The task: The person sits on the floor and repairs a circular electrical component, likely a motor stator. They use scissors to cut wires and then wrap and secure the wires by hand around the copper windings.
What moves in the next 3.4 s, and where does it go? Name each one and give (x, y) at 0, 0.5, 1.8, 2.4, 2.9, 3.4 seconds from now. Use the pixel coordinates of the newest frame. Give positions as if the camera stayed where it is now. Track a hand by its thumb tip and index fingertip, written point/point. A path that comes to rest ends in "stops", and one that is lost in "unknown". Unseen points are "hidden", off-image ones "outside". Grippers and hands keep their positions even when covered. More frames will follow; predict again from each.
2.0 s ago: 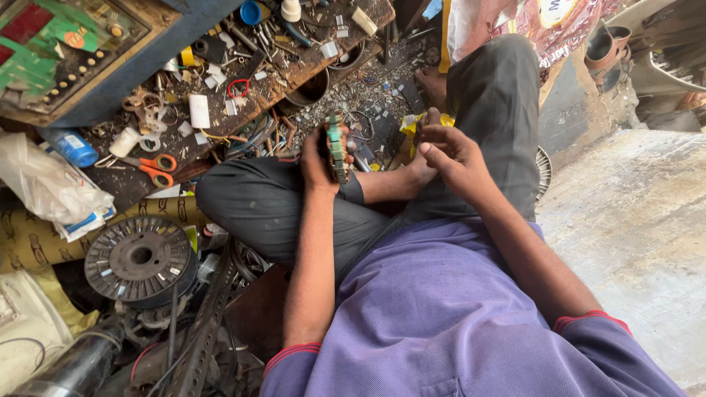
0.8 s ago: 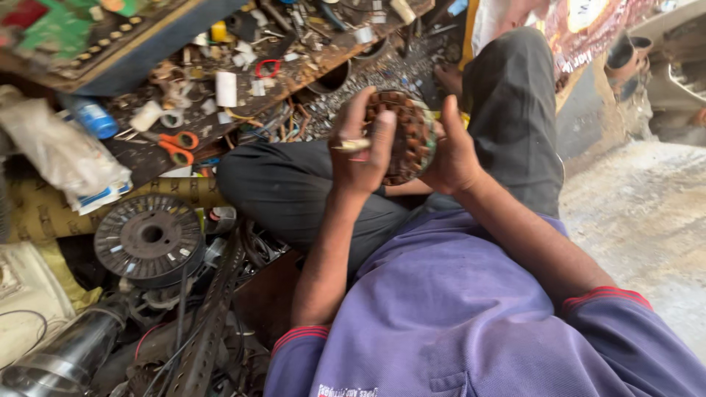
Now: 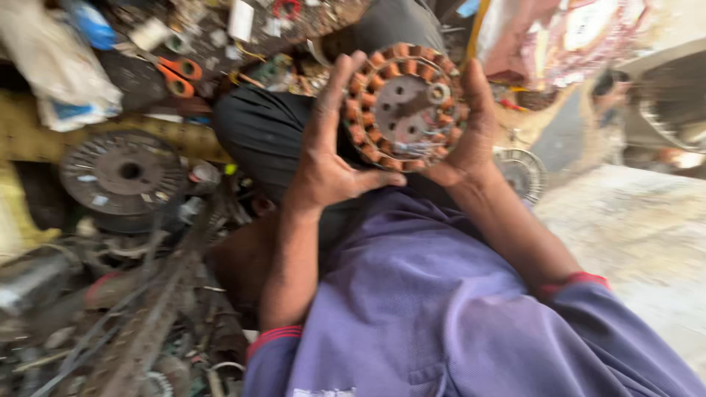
copper-wound motor stator: (405, 107) (410, 110) (416, 103) (419, 121) (424, 122) (427, 114)
left hand: (406, 188)/(341, 67) (415, 194)/(353, 70) (435, 141)/(411, 106) (438, 150)/(417, 106) (413, 113)/(425, 110) (419, 108)/(418, 110)
right hand: (480, 60)/(402, 54) (480, 59)/(406, 59) (423, 144)/(432, 126) (436, 129)/(436, 120) (431, 125)/(437, 123) (430, 133)/(439, 122)

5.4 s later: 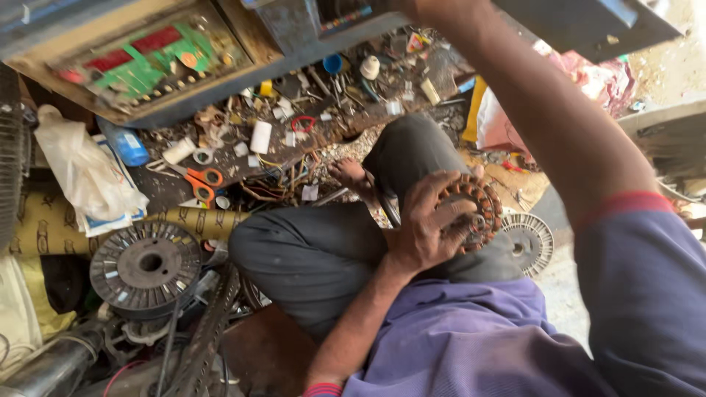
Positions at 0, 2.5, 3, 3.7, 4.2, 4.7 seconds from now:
copper-wound motor stator: (466, 213) (466, 215) (458, 198) (461, 193) (444, 199) (451, 197)
black-handled scissors: hidden hidden (517, 307) (522, 282) (512, 258) (514, 252)
left hand: (475, 224)/(468, 205) (475, 226)/(467, 206) (462, 217)/(464, 196) (457, 231)/(463, 195) (455, 238)/(435, 209) (451, 229)/(445, 211)

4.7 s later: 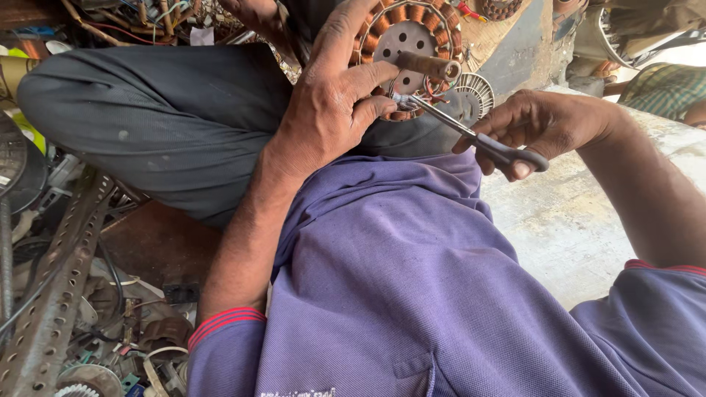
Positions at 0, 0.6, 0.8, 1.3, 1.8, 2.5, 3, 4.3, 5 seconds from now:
black-handled scissors: (477, 138) (468, 123) (483, 134) (470, 135) (466, 132) (443, 136) (435, 132) (426, 129) (437, 172)
left hand: (400, 107)/(396, 78) (401, 108)/(400, 79) (395, 108)/(393, 82) (394, 104)/(396, 72) (390, 106)/(388, 72) (393, 106)/(394, 79) (395, 103)/(392, 78) (396, 96)/(384, 21) (393, 93)/(394, 91)
right hand: (520, 177)/(464, 151) (512, 158)/(455, 142) (522, 171)/(465, 152) (524, 177)/(470, 154) (512, 167)/(460, 148) (474, 172)/(431, 142) (464, 171)/(423, 141) (454, 170)/(414, 136) (460, 207)/(440, 178)

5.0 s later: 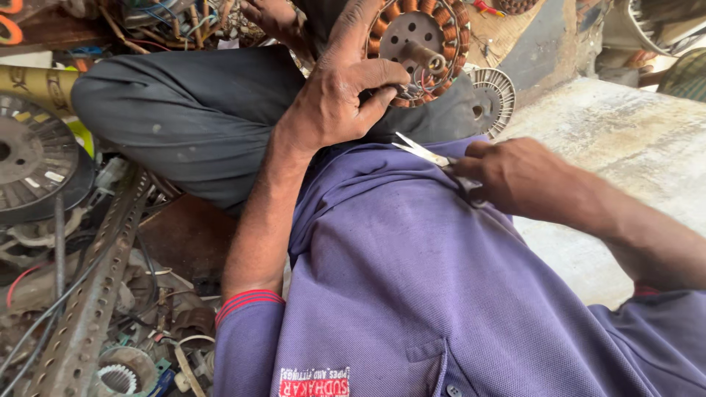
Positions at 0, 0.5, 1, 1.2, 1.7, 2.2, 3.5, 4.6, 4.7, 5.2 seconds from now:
copper-wound motor stator: (413, 44) (418, 44) (421, 42) (418, 41) (408, 50) (417, 43) (414, 32) (419, 27) stops
left hand: (400, 86)/(400, 83) (398, 98)/(388, 98) (405, 90)/(400, 94) (390, 78)/(384, 90) (299, 20)/(297, 22) unknown
right hand: (469, 198)/(449, 170) (404, 98)/(411, 75) (423, 77)/(416, 63) (418, 74)/(427, 63) (416, 90)/(417, 76) (422, 91)/(427, 80) (424, 88)/(420, 70) (435, 74)/(428, 74) (431, 76)/(426, 75) (424, 81)/(423, 69)

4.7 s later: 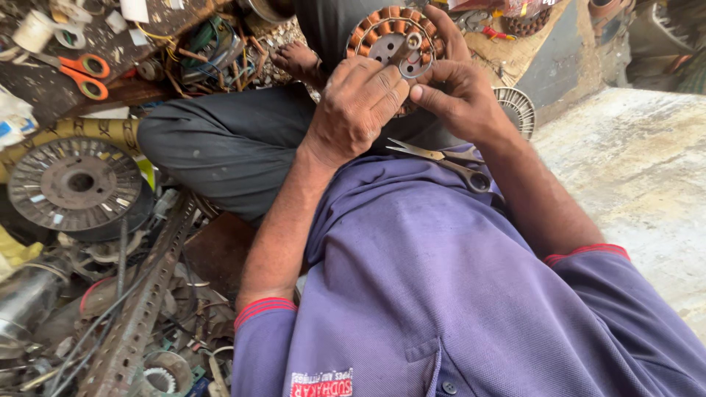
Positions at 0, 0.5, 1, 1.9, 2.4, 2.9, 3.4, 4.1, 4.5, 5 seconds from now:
left hand: (401, 96)/(403, 78) (390, 84)/(400, 74) (395, 82)/(407, 65) (398, 92)/(402, 77) (393, 88)/(397, 75) (389, 90)/(392, 79) (392, 117)/(387, 101) (383, 108)/(382, 104) (396, 117)/(388, 93) (390, 106)/(388, 83)
right hand: (414, 93)/(412, 93) (407, 98)/(407, 88) (412, 96)/(408, 86) (419, 96)/(412, 90) (422, 93)/(414, 90) (420, 90)/(413, 88) (415, 104)/(409, 95) (405, 118)/(404, 97) (400, 113)/(399, 91) (408, 102)/(399, 90)

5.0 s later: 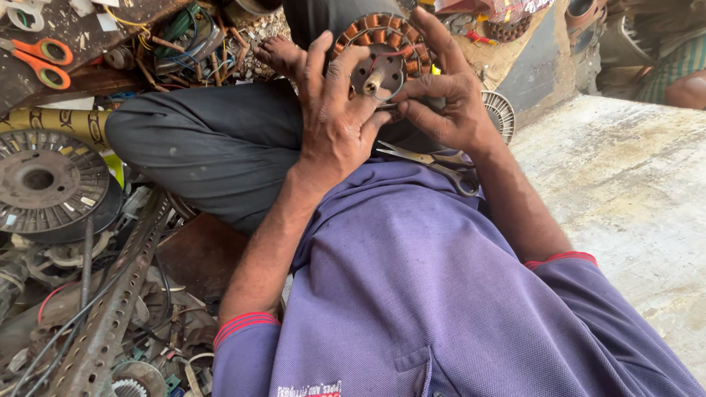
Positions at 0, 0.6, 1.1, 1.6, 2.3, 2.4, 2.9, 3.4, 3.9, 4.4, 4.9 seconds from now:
left hand: (387, 112)/(387, 89) (388, 114)/(383, 106) (378, 110)/(372, 104) (373, 93)/(381, 86) (381, 104)/(377, 93) (376, 97)/(373, 90) (391, 108)/(382, 99) (383, 92)/(377, 89) (388, 98)/(373, 99) (389, 97)/(383, 92) (385, 94)/(377, 90)
right hand: (404, 109)/(396, 96) (405, 112)/(403, 100) (403, 110)/(398, 95) (394, 119)/(398, 95) (391, 113)/(393, 97) (394, 111)/(395, 97) (398, 112)/(397, 99) (393, 104)/(394, 95) (393, 101)/(396, 94) (395, 101)/(396, 94) (396, 106)/(398, 90)

